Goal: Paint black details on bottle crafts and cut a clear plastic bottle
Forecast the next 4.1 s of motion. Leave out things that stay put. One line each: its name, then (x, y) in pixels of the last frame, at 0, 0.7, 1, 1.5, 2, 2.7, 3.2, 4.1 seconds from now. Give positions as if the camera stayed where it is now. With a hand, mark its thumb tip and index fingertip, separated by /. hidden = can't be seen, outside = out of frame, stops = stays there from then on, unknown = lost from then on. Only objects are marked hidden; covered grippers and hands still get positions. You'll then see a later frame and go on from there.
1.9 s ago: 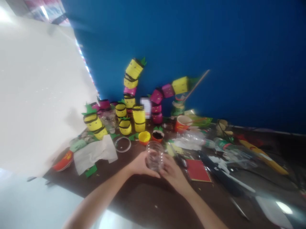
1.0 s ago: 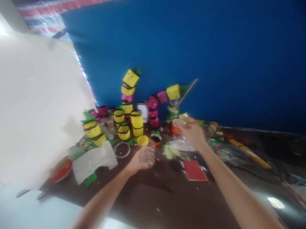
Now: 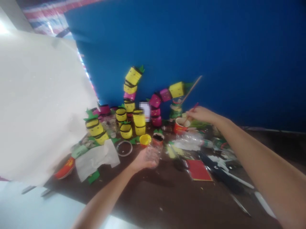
red paintbrush: (191, 113) (192, 111) (192, 111) (203, 106) (205, 111) (191, 112) (205, 108) (204, 116)
right hand: (187, 110)/(187, 116) (188, 110)/(189, 116) (189, 109)/(189, 115) (196, 107)/(195, 112) (200, 114)/(199, 116) (189, 113)/(189, 118) (195, 109)/(197, 114) (202, 119)/(197, 119)

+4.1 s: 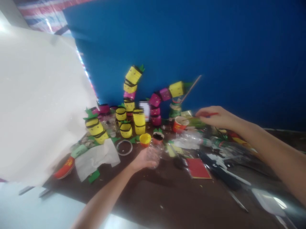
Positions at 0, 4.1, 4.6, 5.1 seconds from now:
red paintbrush: (204, 115) (205, 118) (213, 122) (209, 126)
right hand: (201, 118)/(196, 118) (201, 119)/(198, 121) (207, 123)/(204, 125) (198, 140)/(203, 128)

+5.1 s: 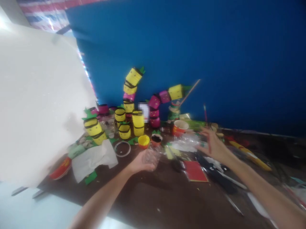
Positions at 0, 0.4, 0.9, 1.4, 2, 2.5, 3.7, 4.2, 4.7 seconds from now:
red paintbrush: (207, 129) (212, 130) (238, 111) (236, 137) (223, 151) (221, 159) (214, 161) (209, 166) (213, 167)
clear plastic bottle: (190, 139) (190, 136) (214, 118) (214, 121) stops
right hand: (196, 143)/(201, 131) (193, 145)/(203, 136) (212, 122)/(224, 115) (231, 136)/(227, 130) (207, 148)/(204, 149) (216, 155)/(211, 156) (211, 157)/(204, 157) (202, 161)/(194, 161) (204, 161)/(194, 161)

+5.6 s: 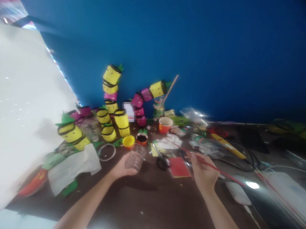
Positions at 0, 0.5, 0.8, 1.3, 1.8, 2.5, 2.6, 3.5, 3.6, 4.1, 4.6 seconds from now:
cut clear plastic bottle cup: (135, 159) (133, 156) (132, 155) (121, 151) (122, 151) (122, 150) (122, 150) (131, 154) stops
red paintbrush: (205, 163) (196, 164) (202, 164) (173, 134) (159, 134) (161, 133) (161, 134) (163, 138) (161, 138) (160, 138) (164, 133)
left hand: (135, 172)/(138, 156) (133, 166)/(137, 152) (131, 161)/(136, 150) (124, 153)/(122, 145) (125, 153)/(122, 144) (125, 153)/(122, 144) (125, 153)/(123, 144) (126, 154)/(135, 151) stops
right hand: (192, 154)/(192, 154) (184, 156)/(184, 158) (190, 153)/(186, 151) (157, 135)/(157, 136) (149, 134)/(148, 137) (150, 133)/(150, 136) (150, 133)/(150, 136) (151, 138)/(150, 141) (150, 138)/(150, 141) (150, 138)/(151, 143) (152, 133)/(154, 142)

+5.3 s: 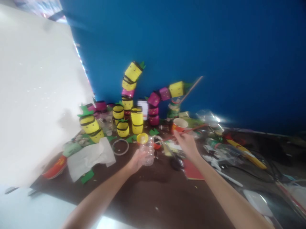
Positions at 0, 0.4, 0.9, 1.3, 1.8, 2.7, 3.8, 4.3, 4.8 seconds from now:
cut clear plastic bottle cup: (147, 151) (147, 151) (147, 151) (149, 153) (149, 153) (149, 152) (152, 155) (150, 154) (152, 156)
red paintbrush: (185, 132) (185, 132) (184, 132) (179, 132) (182, 131) (200, 151) (199, 158) (206, 159) (201, 160)
left hand: (145, 152)/(151, 148) (145, 152)/(151, 148) (143, 151)/(150, 147) (144, 151)/(152, 149) (143, 151)/(152, 149) (145, 152)/(152, 148) (148, 157)/(155, 150) (147, 156)/(153, 148) (150, 160)/(155, 150)
right hand: (173, 130)/(173, 140) (176, 130)/(176, 141) (175, 130)/(174, 138) (170, 131)/(171, 140) (175, 128)/(173, 137) (196, 146)/(193, 147) (193, 154)/(190, 155) (197, 153)/(194, 154) (195, 156)/(191, 157)

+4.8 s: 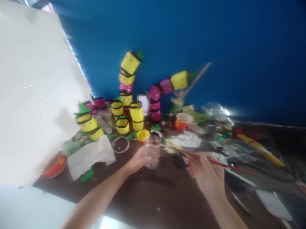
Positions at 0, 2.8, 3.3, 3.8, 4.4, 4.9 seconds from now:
red paintbrush: (208, 160) hidden hidden (223, 166) (213, 166) (207, 161)
left hand: (150, 159)/(156, 148) (151, 155)/(153, 146) (149, 154)/(154, 145) (149, 154)/(154, 145) (150, 155)/(153, 146) (141, 152)/(153, 147)

